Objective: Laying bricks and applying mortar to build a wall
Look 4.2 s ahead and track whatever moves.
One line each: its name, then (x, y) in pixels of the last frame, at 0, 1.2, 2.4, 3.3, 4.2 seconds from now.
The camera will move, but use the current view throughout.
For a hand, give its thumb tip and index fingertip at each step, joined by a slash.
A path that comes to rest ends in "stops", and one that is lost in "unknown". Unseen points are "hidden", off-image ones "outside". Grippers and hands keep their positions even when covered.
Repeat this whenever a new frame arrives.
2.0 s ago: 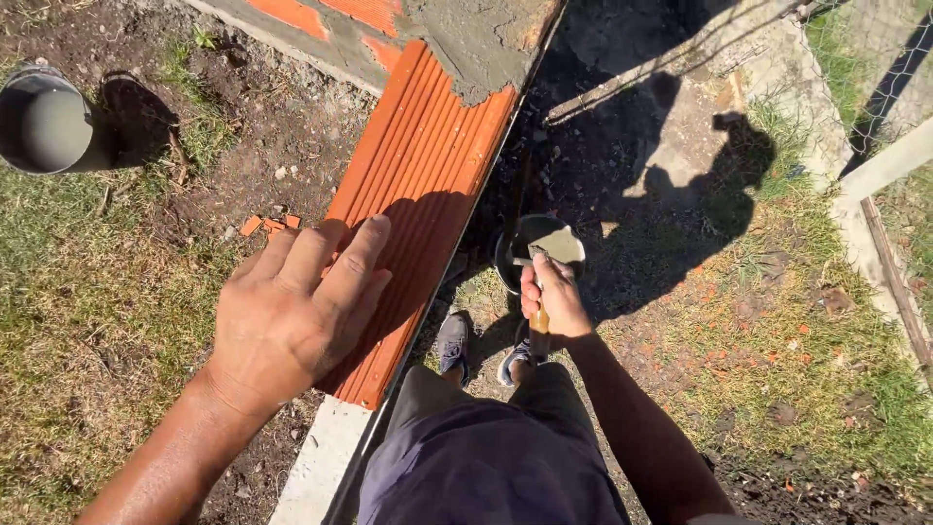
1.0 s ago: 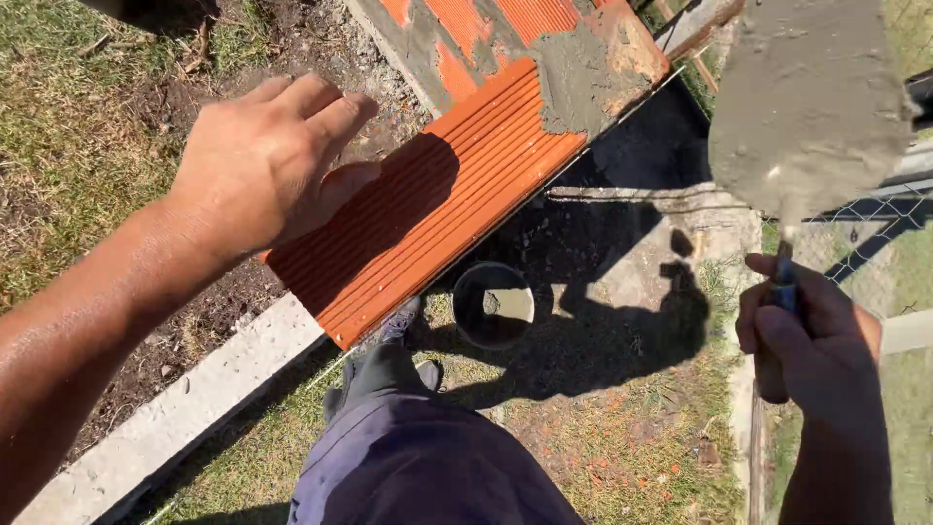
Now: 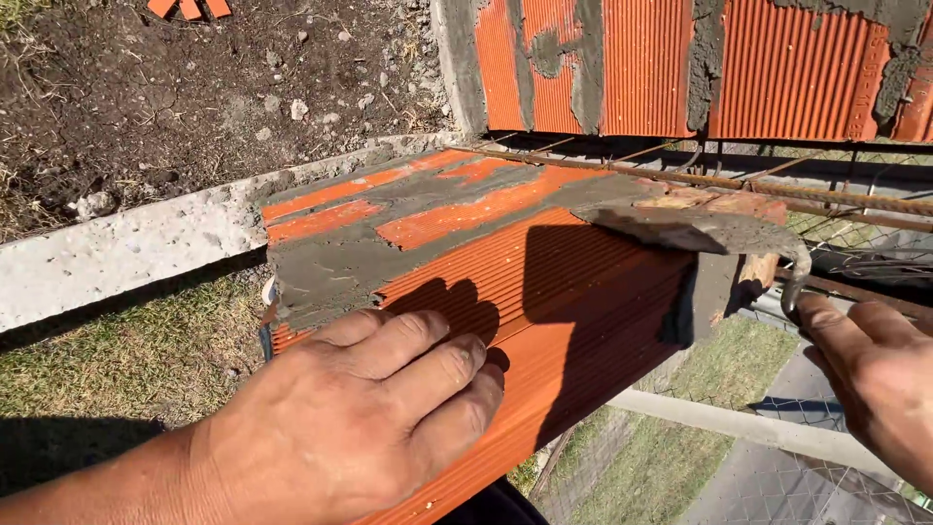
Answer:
steel trowel with wooden handle: (722, 233) (814, 267) (458, 369) (454, 399) (413, 345)
black bucket of grey mortar: (417, 281) (417, 281) (417, 281) (424, 325) (405, 309)
left hand: (461, 412)/(485, 379) (455, 401)/(490, 368) (385, 477)/(385, 455) (433, 309)/(447, 302) (392, 294)/(404, 265)
right hand: (808, 347)/(804, 304) (869, 408)/(861, 342) (434, 414)/(428, 426) (443, 369)/(440, 372) (407, 368)/(407, 384)

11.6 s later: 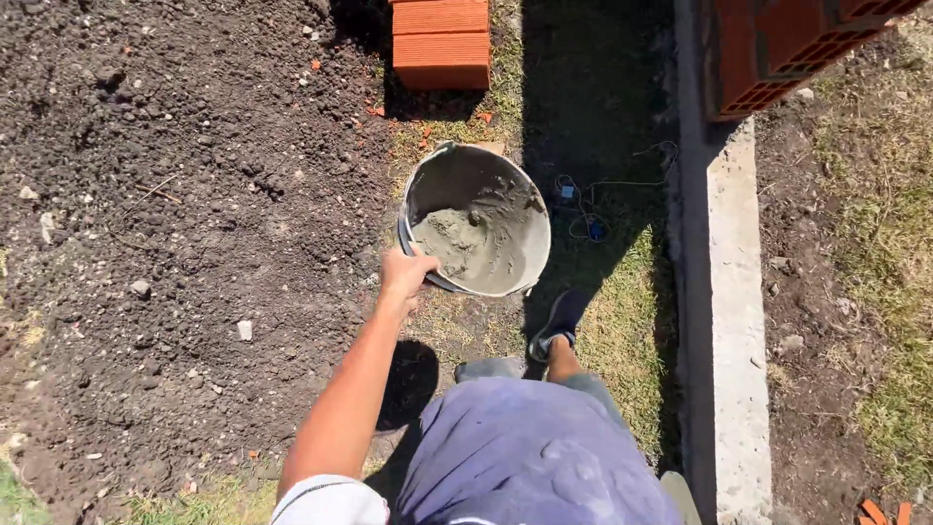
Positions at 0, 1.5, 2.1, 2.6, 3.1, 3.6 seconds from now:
steel trowel with wooden handle: hidden (742, 148) outside outside outside outside
black bucket of grey mortar: (475, 220) outside outside outside outside outside
left hand: (436, 260)/(429, 255) outside outside outside outside outside

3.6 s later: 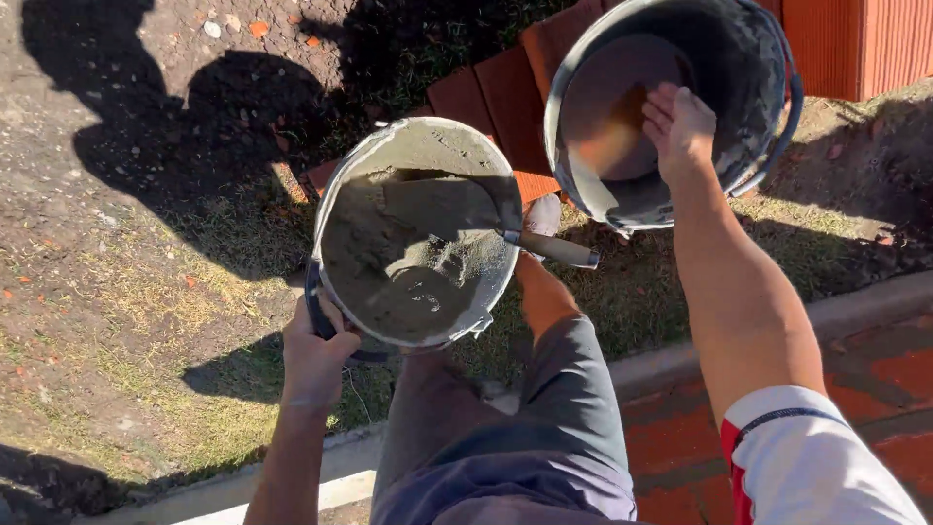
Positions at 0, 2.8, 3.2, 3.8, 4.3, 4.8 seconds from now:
steel trowel with wooden handle: (474, 222) outside outside outside outside outside
black bucket of grey mortar: (417, 233) outside outside outside outside outside
left hand: (354, 339)/(336, 329) outside outside outside outside outside
right hand: (688, 88)/(660, 83) outside outside outside outside outside

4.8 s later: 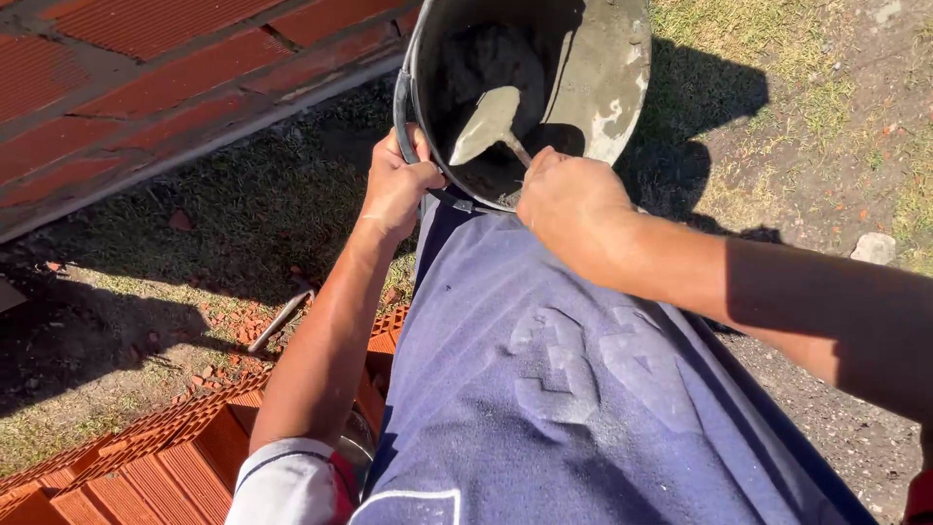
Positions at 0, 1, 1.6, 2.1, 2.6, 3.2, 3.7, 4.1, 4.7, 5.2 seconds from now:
steel trowel with wooden handle: (493, 125) (503, 153) (486, 145) (494, 23) (554, 156) (503, 94) (513, 152) (497, 146) (476, 139) (508, 128)
black bucket of grey mortar: (528, 88) (500, 131) (456, 113) (453, 110) (484, 122) (476, 122) (460, 103) (454, 93) stops
left hand: (443, 183)/(428, 167) (419, 221)/(397, 207) (405, 237)/(375, 229) (421, 240)/(410, 228) (440, 228)/(433, 219) (424, 235)/(414, 227) (408, 233)/(395, 220) (412, 226)/(396, 213) (405, 227)/(386, 214) (412, 219)/(398, 206)
right hand: (558, 186)/(546, 162) (589, 188)/(573, 194) (584, 169)/(574, 189) (551, 71)/(561, 65) (562, 169)/(574, 193) (525, 150)/(546, 167) (562, 200)/(580, 190) (543, 192)/(555, 190) (544, 167)/(551, 169) (563, 169)/(567, 171)

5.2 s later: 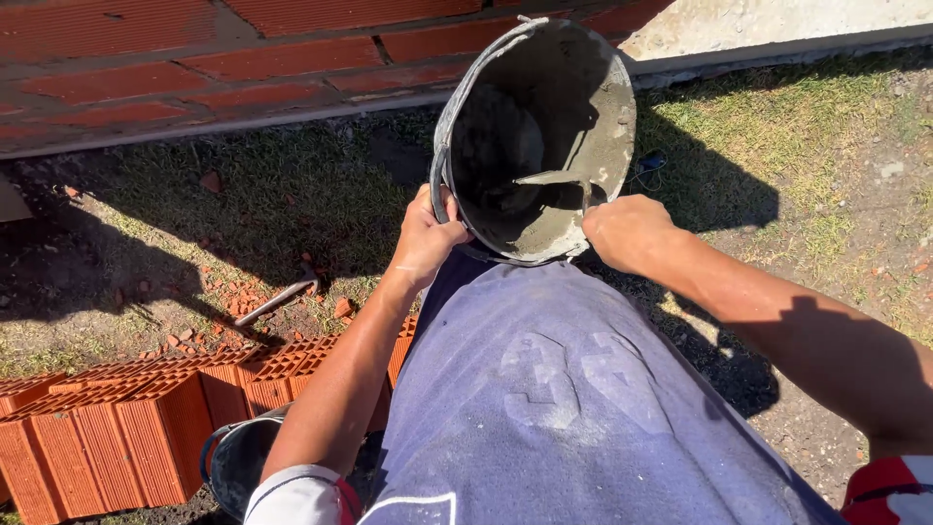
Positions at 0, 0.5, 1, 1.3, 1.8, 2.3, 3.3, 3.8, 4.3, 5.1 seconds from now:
steel trowel with wooden handle: (563, 179) (580, 159) (613, 128) (613, 179) (611, 208) (569, 167) (584, 130) (546, 152) (603, 164) (570, 187)
black bucket of grey mortar: (535, 140) (548, 154) (567, 164) (583, 167) (584, 161) (577, 151) (566, 158) (547, 155) (537, 152) (549, 147)
left hand: (462, 236)/(454, 221) (476, 233)/(459, 224) (487, 240)/(481, 227) (494, 244)/(490, 232) (500, 245)/(494, 231) (493, 243)/(487, 230) (478, 250)/(471, 234) (467, 250)/(459, 235) (474, 253)/(460, 242) (486, 242)/(478, 236)
right hand: (604, 227)/(606, 230) (605, 224)/(591, 227) (621, 190)/(629, 191) (639, 237)/(653, 238) (620, 272)/(641, 263) (606, 225)/(602, 217) (615, 196)/(613, 187) (590, 209)/(586, 206) (652, 213)/(658, 208) (601, 222)/(610, 229)

